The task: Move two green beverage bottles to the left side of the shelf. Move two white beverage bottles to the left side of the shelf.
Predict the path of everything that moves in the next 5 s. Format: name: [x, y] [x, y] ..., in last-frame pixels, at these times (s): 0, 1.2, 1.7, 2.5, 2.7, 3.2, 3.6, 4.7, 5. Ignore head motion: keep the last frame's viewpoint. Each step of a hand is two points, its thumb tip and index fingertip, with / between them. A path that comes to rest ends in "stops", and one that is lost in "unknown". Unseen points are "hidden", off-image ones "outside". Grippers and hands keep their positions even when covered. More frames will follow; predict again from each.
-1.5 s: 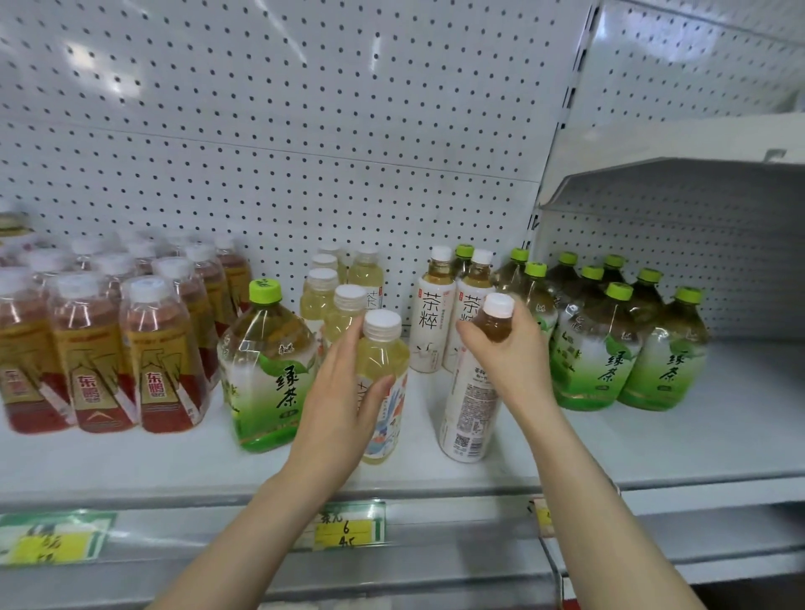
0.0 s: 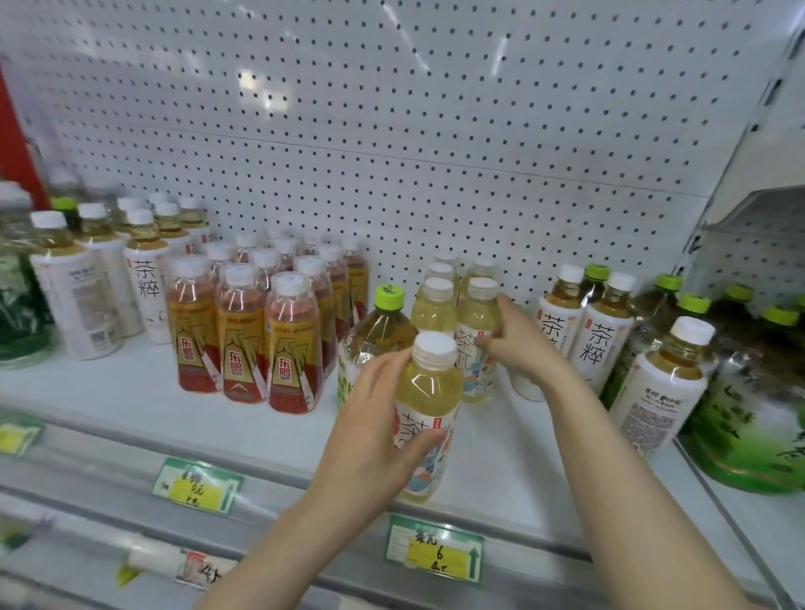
white-label tea bottle: [660, 392] [660, 392] [660, 392] [660, 392] [660, 392] [652, 406] [655, 409] [255, 440] [83, 375]
white-label tea bottle: [552, 330] [552, 330] [552, 330] [552, 330] [552, 330] [552, 330] [549, 335] [5, 484] outside
large green tea bottle: [375, 346] [388, 371] [372, 375] [360, 376] [361, 376] [259, 379] stops
pale yellow drink bottle: [425, 418] [474, 351] [470, 354] [469, 353] stops
pale yellow drink bottle: [475, 340] [479, 288] [479, 288] [479, 288] [479, 288] [479, 288] [479, 288] hidden hidden
pale yellow drink bottle: [434, 317] [434, 317] [427, 337] [427, 338] [427, 338] [427, 338] [427, 338] [427, 338] hidden
left hand: [445, 431]/[425, 345] [392, 386]/[358, 316] [373, 391]/[346, 321] [364, 392]/[335, 319] [364, 394]/[333, 320] [560, 390]/[532, 322] [569, 352]/[539, 320] outside/[23, 430] outside
right hand: [468, 343]/[477, 300] [467, 331]/[483, 284] [417, 297]/[436, 277] [433, 356]/[473, 281] [431, 353]/[474, 279] [608, 399]/[664, 383] [621, 413]/[661, 379] [201, 400]/[250, 364] outside/[84, 309]

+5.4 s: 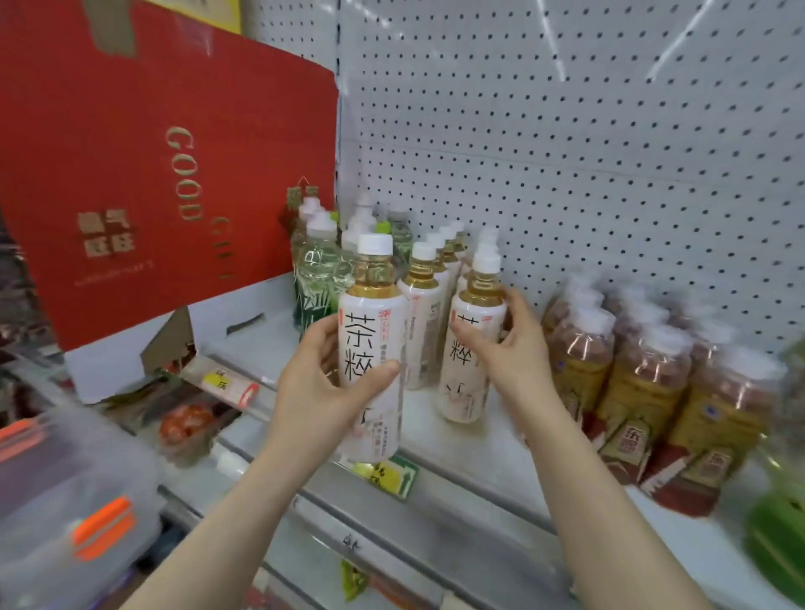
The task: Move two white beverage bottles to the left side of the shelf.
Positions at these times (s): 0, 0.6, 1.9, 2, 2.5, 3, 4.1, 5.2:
white-label tea bottle: [370, 352] [363, 328] [402, 340] [407, 340] [414, 345] stops
large green tea bottle: hidden hidden hidden hidden hidden [388, 231] [385, 132] [252, 188]
green sports drink bottle: [317, 290] [317, 290] [317, 290] [317, 290] [317, 290] [285, 267] [249, 231] [249, 231]
green sports drink bottle: hidden [323, 225] [323, 225] [323, 225] [323, 225] [323, 225] [323, 225] [365, 252]
left hand: [395, 370]/[358, 320] [368, 340]/[353, 296] [389, 375]/[375, 310] [384, 376]/[375, 315] [317, 228]/[299, 190] [307, 229]/[304, 212] [365, 111]/[373, 112] [240, 172]/[256, 185]
right hand: [451, 322]/[480, 285] [408, 235]/[444, 208] [383, 277]/[388, 255] [387, 277]/[388, 255] [373, 202]/[380, 194] [386, 215]/[390, 206] [404, 9]/[392, 37] [365, 229]/[370, 212]

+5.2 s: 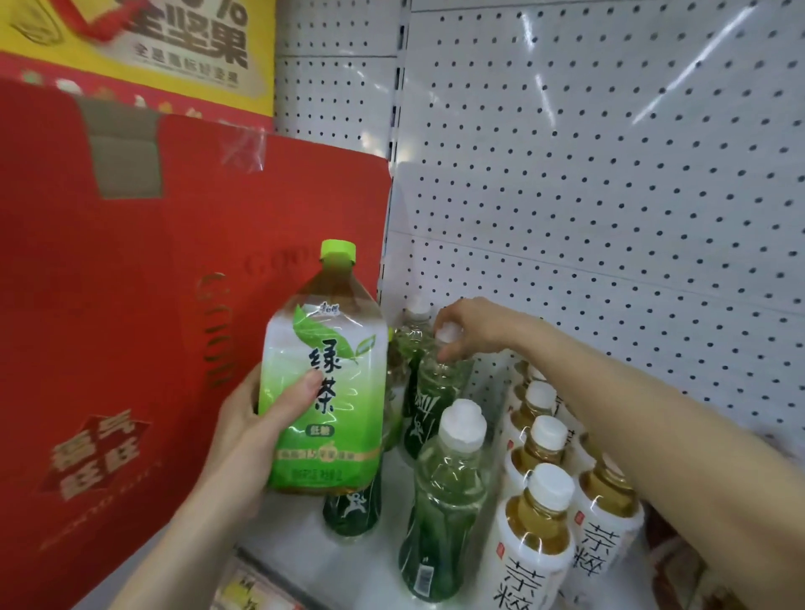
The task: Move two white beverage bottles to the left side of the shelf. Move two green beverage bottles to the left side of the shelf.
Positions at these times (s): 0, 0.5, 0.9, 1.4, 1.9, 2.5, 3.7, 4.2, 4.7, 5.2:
large green tea bottle: [326, 375] [339, 406] [352, 439] [376, 496] outside outside hidden hidden hidden hidden
large green tea bottle: [394, 384] [399, 385] [423, 302] [708, 408] outside outside hidden hidden hidden hidden
right hand: [435, 361]/[433, 329] [383, 339]/[383, 335] [438, 257]/[435, 239] [797, 207]/[772, 168] outside outside unknown

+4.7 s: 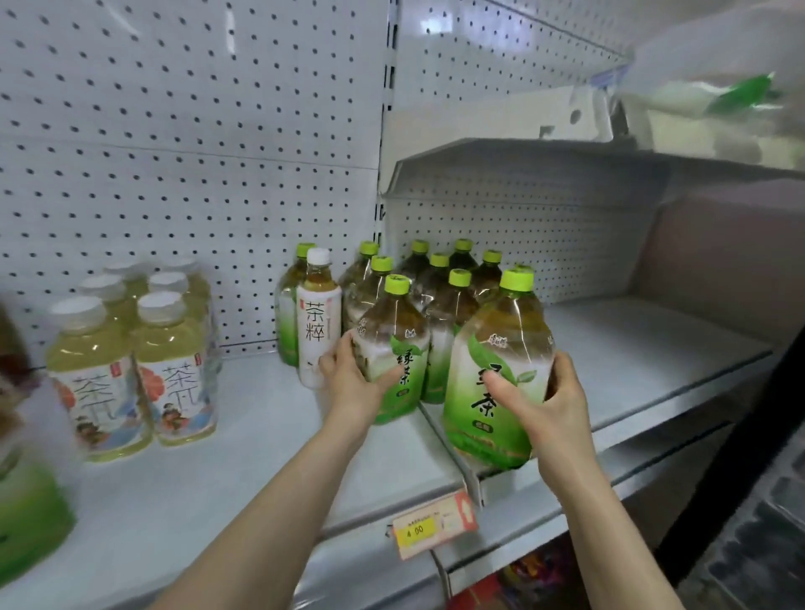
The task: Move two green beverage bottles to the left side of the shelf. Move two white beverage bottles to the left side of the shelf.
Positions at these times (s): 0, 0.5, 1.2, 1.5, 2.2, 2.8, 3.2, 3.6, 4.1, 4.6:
white-label tea bottle: [318, 318] [312, 331] [201, 420] [201, 420] [204, 412] stops
large green tea bottle: [23, 491] [23, 491] [23, 491] [23, 491] outside outside [344, 417] [323, 375] [323, 362] [329, 361]
large green tea bottle: [390, 352] [394, 354] [394, 354] [394, 354] [382, 366] [393, 362] [411, 359] [406, 356] [393, 352] [397, 351]
large green tea bottle: [499, 372] [439, 390] [296, 391] [303, 346] [316, 307] stops
left hand: [409, 366]/[361, 331] [330, 330]/[302, 315] [225, 422]/[184, 376] [226, 421]/[183, 378] [26, 470]/outside outside [377, 418]/[312, 348] [339, 373]/[292, 316] [332, 410]/[286, 318] [358, 385]/[287, 323]
right hand: [481, 386]/[515, 348] [431, 413]/[465, 366] [282, 410]/[277, 313] [320, 352]/[290, 284] [342, 347]/[346, 298] [364, 353]/[364, 328] [394, 344]/[408, 293] [399, 357]/[411, 287] [380, 376]/[408, 303] [441, 322]/[470, 284]

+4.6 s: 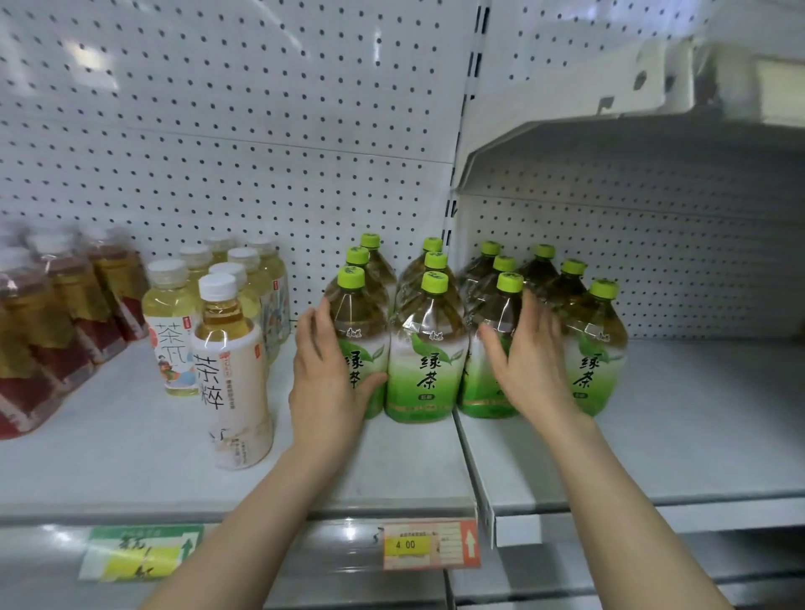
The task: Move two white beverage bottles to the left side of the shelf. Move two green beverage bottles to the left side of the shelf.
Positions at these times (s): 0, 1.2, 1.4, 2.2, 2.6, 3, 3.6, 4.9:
white-label tea bottle: [231, 375] [45, 365] outside outside outside outside stops
large green tea bottle: [352, 346] [208, 372] hidden hidden hidden hidden hidden hidden
left hand: [384, 376]/[321, 302] outside outside outside outside outside outside outside
right hand: [484, 327]/[529, 291] outside outside outside outside outside outside outside

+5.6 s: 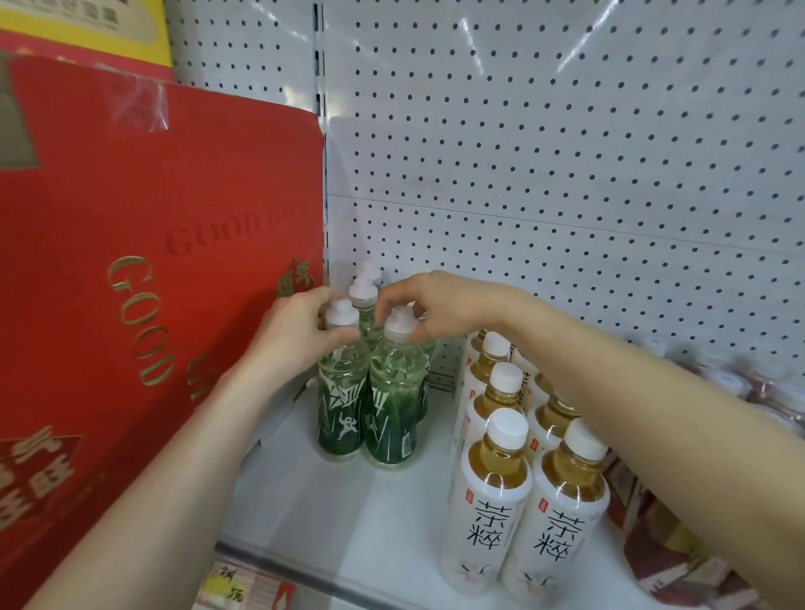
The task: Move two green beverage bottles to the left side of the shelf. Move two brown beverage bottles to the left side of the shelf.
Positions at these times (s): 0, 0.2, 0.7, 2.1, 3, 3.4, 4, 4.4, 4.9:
white-label tea bottle: [487, 503] [487, 503] [487, 503] [487, 503] [479, 493] [476, 483] [476, 482] [478, 494] [475, 491]
white-label tea bottle: [558, 513] [558, 513] [558, 513] [558, 513] [546, 513] [546, 515] [551, 521] [558, 530] [558, 530]
left hand: [361, 336]/[354, 304] [361, 333]/[356, 298] [358, 304]/[353, 280] [345, 331]/[344, 290] [523, 530]/[488, 438] [520, 521]/[480, 424] [529, 520]/[470, 417] [527, 433]/[505, 382] [518, 443]/[501, 412]
right hand: [402, 345]/[377, 325] [405, 340]/[379, 330] [381, 298]/[379, 292] [388, 349]/[373, 312] [537, 482]/[570, 443] [537, 474]/[561, 436] [540, 473]/[557, 431] [573, 347]/[573, 328] [545, 353]/[531, 346]

